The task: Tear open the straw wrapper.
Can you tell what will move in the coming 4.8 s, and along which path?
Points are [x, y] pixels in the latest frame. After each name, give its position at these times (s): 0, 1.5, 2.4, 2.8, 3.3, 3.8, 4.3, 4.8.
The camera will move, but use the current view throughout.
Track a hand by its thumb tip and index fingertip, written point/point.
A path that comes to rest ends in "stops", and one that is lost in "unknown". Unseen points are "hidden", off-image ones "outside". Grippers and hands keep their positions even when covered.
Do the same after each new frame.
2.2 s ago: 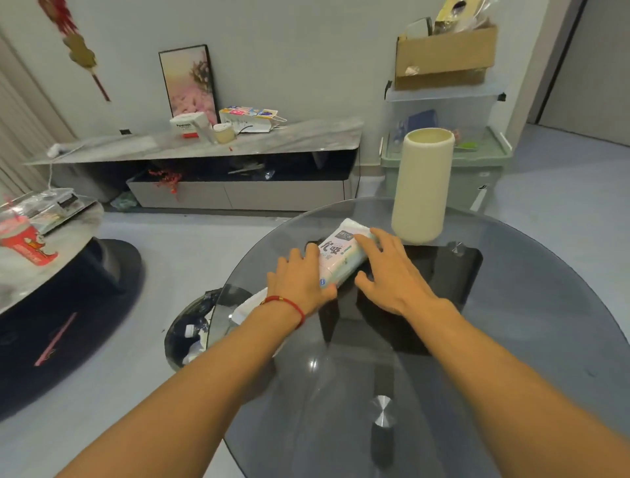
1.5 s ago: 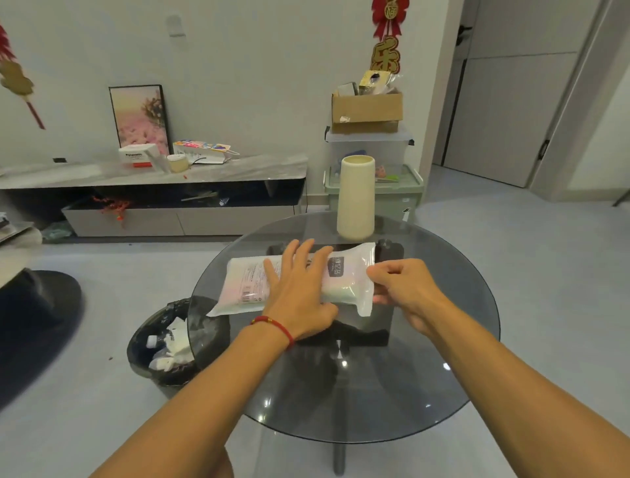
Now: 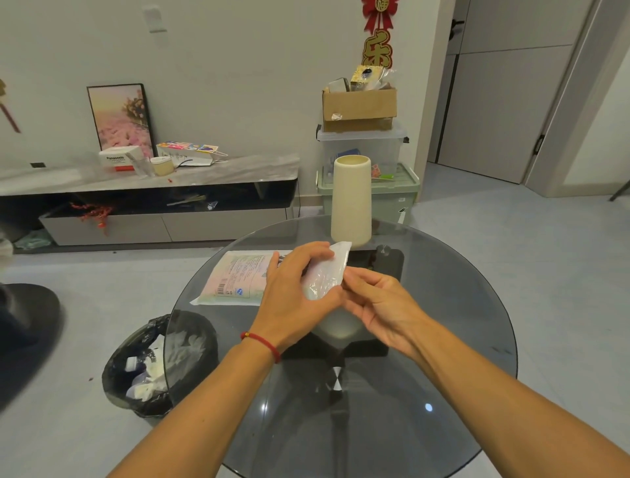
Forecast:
white plastic straw packet: [271, 277] [280, 283] [290, 297] [297, 296] [313, 294] [302, 291] [293, 294] [293, 294]
left hand: [347, 287]/[336, 255] [359, 296]/[353, 274] [371, 308]/[366, 299] [348, 346]/[352, 299] [339, 325]/[296, 282] [319, 342]/[291, 276] [309, 347]/[284, 277] [309, 348]/[286, 278]
right hand: [344, 272]/[329, 268] [351, 284]/[347, 287] [357, 308]/[352, 310] [360, 324]/[360, 323] [367, 321]/[373, 298] [327, 349]/[326, 328] [317, 342]/[318, 336] [315, 345]/[314, 337]

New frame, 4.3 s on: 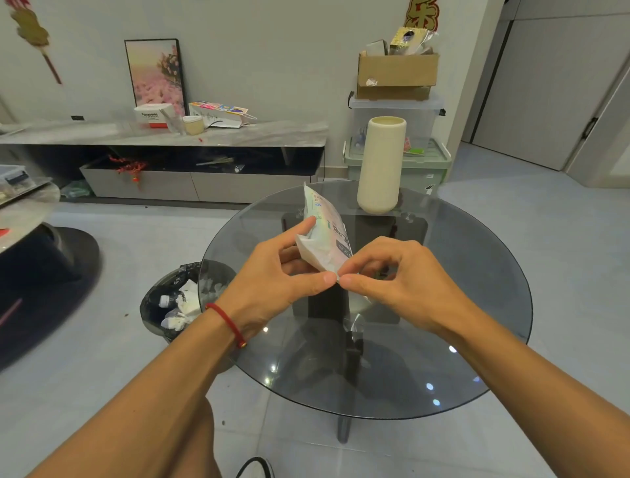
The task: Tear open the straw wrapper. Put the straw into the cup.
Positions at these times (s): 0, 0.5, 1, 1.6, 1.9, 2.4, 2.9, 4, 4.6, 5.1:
white plastic straw packet: [324, 233] [323, 233] [324, 232] [328, 232] [329, 229] [328, 233] [318, 231] [274, 219] [269, 244] [266, 256]
tall cream cup: [382, 165] [382, 165] [382, 165] [382, 165] [382, 165] [382, 165] [382, 165] [402, 192] stops
left hand: [334, 283]/[314, 222] [334, 284]/[316, 223] [336, 284]/[317, 224] [318, 278]/[319, 299] [306, 275]/[311, 286] [313, 265]/[310, 282] [369, 283]/[354, 170] [325, 230]/[314, 192] [327, 264]/[325, 224] [321, 270]/[319, 233]
right hand: [342, 279]/[342, 275] [339, 282]/[339, 276] [342, 280]/[339, 280] [316, 275]/[328, 278] [313, 279]/[320, 278] [316, 269]/[337, 256] [383, 243]/[355, 232] [381, 193]/[421, 168] [351, 250]/[346, 234] [361, 243]/[366, 235]

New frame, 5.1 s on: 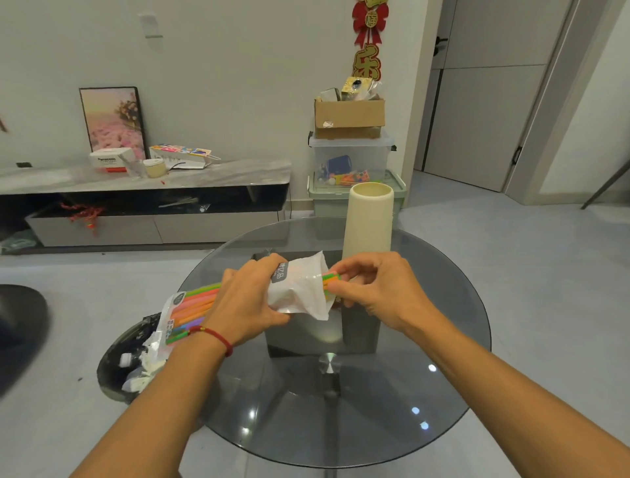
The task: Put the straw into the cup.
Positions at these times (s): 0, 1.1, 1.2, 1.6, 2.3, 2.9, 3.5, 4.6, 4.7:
white plastic straw packet: [236, 306] [246, 307] [247, 306] [256, 293] [248, 279] [237, 282] [239, 288] [235, 301] [234, 301]
bunch of orange, green and pink straws: [331, 281] [348, 275] [349, 274] [368, 233] [458, 128] [417, 122] [381, 176] [365, 181] [365, 181]
bunch of green, yellow and orange straws: hidden hidden hidden hidden [337, 213] [330, 215] [337, 224] [348, 260] [349, 259]
left hand: [293, 313]/[288, 277] [306, 307]/[296, 275] [306, 306]/[297, 274] [316, 295]/[299, 253] [308, 266]/[284, 219] [300, 265]/[273, 222] [303, 271]/[279, 226] [299, 299]/[290, 251] [298, 297]/[291, 254]
right hand: [329, 284]/[333, 276] [372, 242]/[367, 256] [361, 239]/[358, 256] [394, 191]/[375, 208] [495, 76]/[474, 96] [437, 76]/[422, 95] [362, 147]/[378, 148] [373, 240]/[378, 243] [381, 235]/[386, 239]

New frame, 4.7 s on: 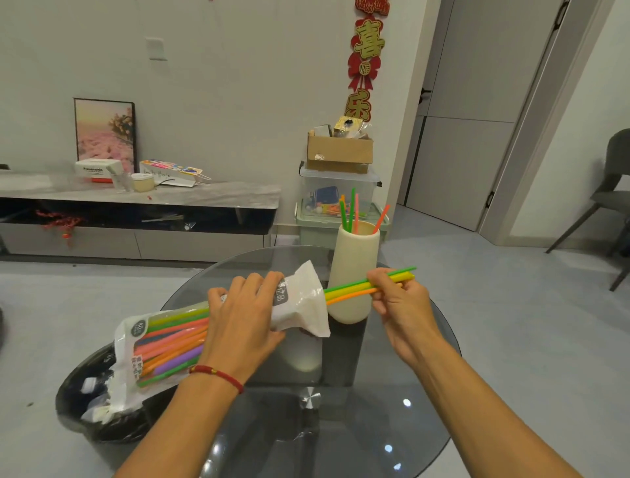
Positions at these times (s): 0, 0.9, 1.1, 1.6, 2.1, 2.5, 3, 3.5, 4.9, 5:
white plastic straw packet: [219, 330] [208, 330] [211, 331] [218, 329] [220, 329] [227, 327] [243, 332] [239, 335] [225, 347] [224, 348]
bunch of green, yellow and orange straws: [335, 294] [456, 230] [485, 180] [385, 189] [360, 220] hidden hidden hidden hidden hidden
left hand: [283, 328]/[280, 285] [276, 311]/[264, 274] [276, 310]/[263, 274] [277, 311]/[269, 278] [281, 313]/[272, 279] [287, 317]/[277, 276] [299, 345]/[303, 293] [295, 356]/[301, 304] [286, 345]/[284, 314] [289, 341]/[286, 316]
right hand: [367, 273]/[371, 278] [467, 207]/[457, 219] [478, 157]/[461, 174] [375, 174]/[377, 184] [357, 178]/[358, 176] [359, 218]/[351, 218] [313, 320]/[303, 306] [318, 332]/[303, 316] [371, 300]/[367, 292] [378, 289]/[373, 276]

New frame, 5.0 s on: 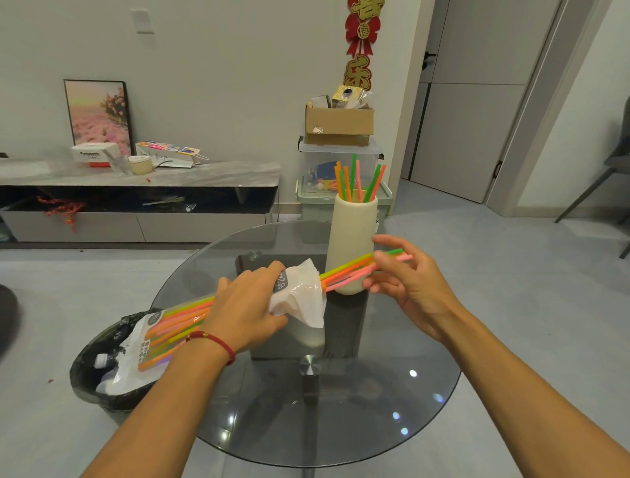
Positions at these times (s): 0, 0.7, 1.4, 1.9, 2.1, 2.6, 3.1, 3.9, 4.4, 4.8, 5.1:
white plastic straw packet: [222, 318] [232, 317] [218, 311] [216, 308] [215, 308] [219, 308] [222, 308] stops
bunch of mostly pink and yellow straws: [335, 279] [360, 265] [473, 188] [448, 77] [448, 38] [423, 67] [376, 142] [358, 184] [358, 184] hidden hidden
left hand: [287, 311]/[283, 286] [296, 312]/[289, 283] [282, 299]/[273, 256] [279, 294]/[268, 250] [278, 296]/[268, 252] [282, 298]/[273, 253] [286, 299]/[277, 252] stops
right hand: [374, 255]/[370, 244] [352, 246]/[354, 261] [468, 167]/[463, 178] [421, 85]/[418, 97] [421, 49]/[416, 66] [408, 71]/[411, 84] [350, 141]/[368, 146] [360, 147]/[363, 120] [359, 137]/[354, 95] [340, 148]/[336, 144] [334, 150]/[335, 148]

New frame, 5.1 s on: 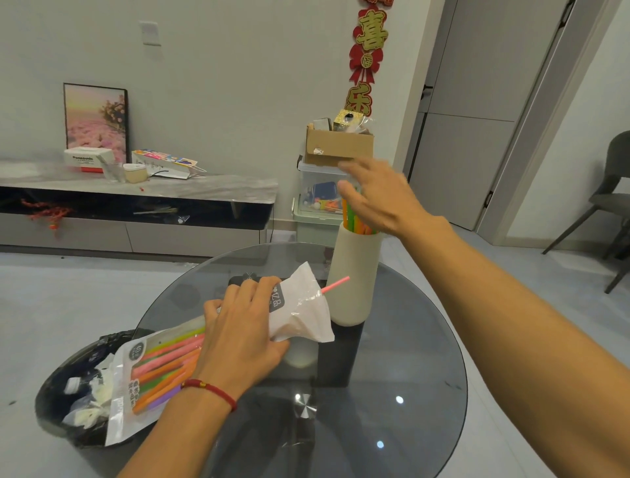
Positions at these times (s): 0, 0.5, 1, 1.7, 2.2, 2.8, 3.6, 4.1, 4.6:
white plastic straw packet: [219, 341] [227, 335] [231, 335] [229, 351] [205, 357] [198, 359] [195, 360] [187, 363] [192, 359]
bunch of green, orange, purple and blue straws: hidden hidden hidden hidden [328, 319] [329, 312] [356, 294] [429, 258] [494, 171]
left hand: [284, 336]/[280, 285] [286, 337]/[284, 284] [285, 348]/[294, 294] [293, 347]/[295, 305] [275, 340]/[271, 326] [268, 333]/[264, 324] [274, 327]/[265, 319] [257, 323]/[252, 312] [260, 319]/[254, 310]
right hand: [342, 179]/[342, 177] [347, 259]/[343, 250] [320, 327]/[312, 306] [307, 333]/[300, 319] [339, 328]/[335, 297] [379, 299]/[371, 276] [397, 268]/[392, 278] [432, 234]/[427, 245] [486, 155]/[480, 161]

